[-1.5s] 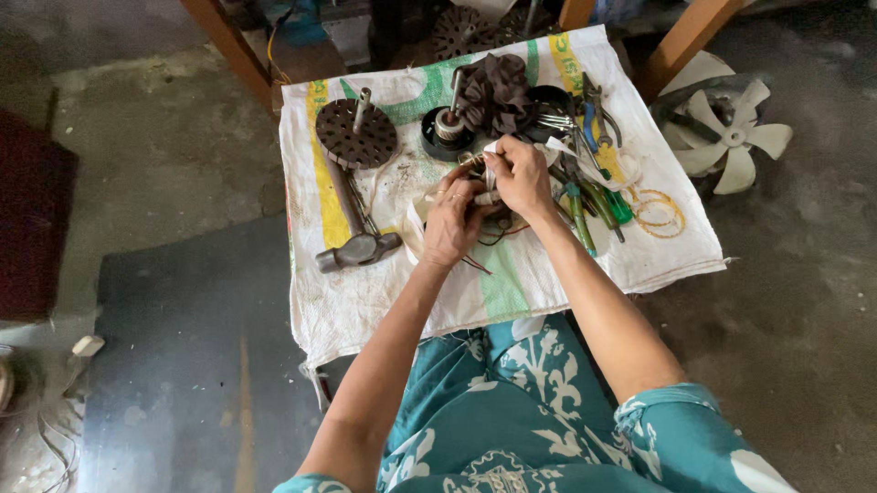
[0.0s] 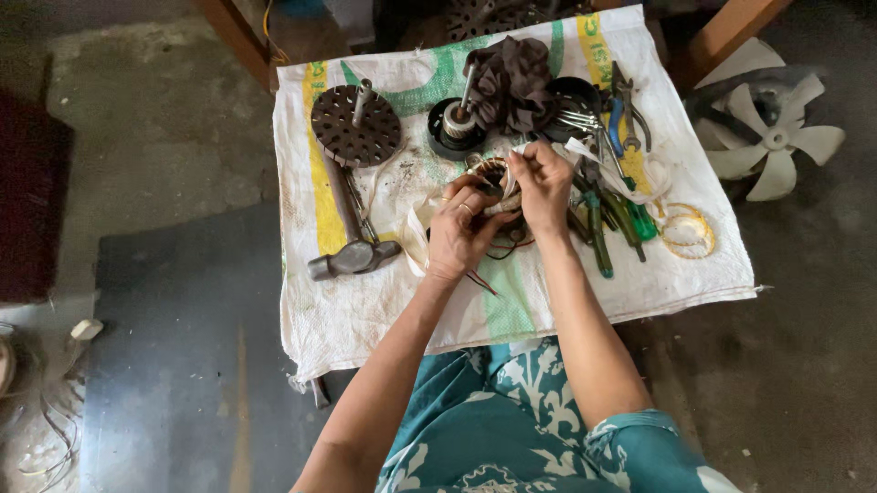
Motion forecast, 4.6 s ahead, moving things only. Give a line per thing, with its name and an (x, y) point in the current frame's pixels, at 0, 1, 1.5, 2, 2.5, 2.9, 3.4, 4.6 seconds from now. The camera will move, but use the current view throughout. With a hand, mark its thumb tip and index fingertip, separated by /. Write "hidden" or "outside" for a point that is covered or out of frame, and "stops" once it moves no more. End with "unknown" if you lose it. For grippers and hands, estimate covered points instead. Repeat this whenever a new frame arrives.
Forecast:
white cloth tape strip: (573, 151) (555, 157) (561, 155) (564, 149) (566, 147) (568, 146) (566, 147) (562, 151)
left hand: (509, 218)/(498, 199) (506, 215)/(494, 192) (507, 218)/(496, 185) (506, 212)/(492, 169) (514, 209)/(494, 159) stops
right hand: (514, 153)/(517, 166) (545, 164)/(543, 174) (545, 163)/(543, 177) (545, 159)/(541, 168) (543, 160)/(540, 172) (543, 158)/(540, 173) (544, 158)/(540, 173) (522, 169)/(533, 168)

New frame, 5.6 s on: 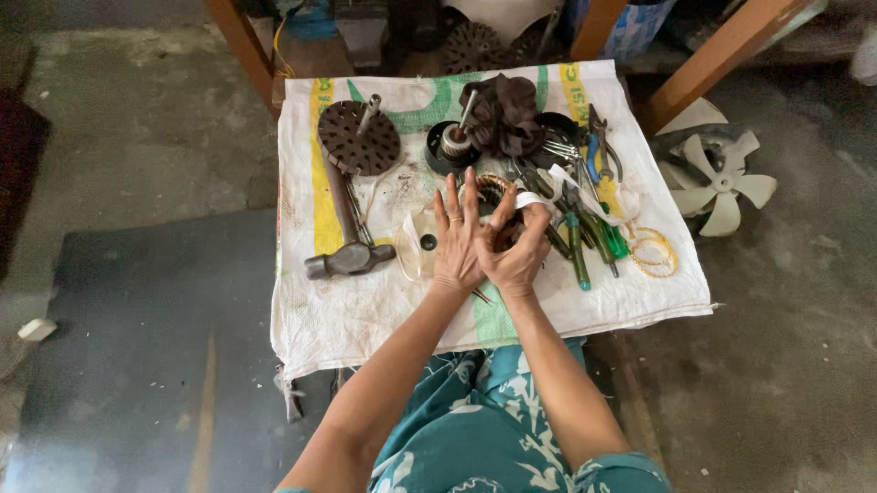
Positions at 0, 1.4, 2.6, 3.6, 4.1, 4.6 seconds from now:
left hand: (513, 228)/(513, 186) (504, 223)/(510, 187) (499, 223)/(473, 180) stops
right hand: (484, 223)/(523, 205) (476, 223)/(515, 189) (511, 211)/(527, 197) stops

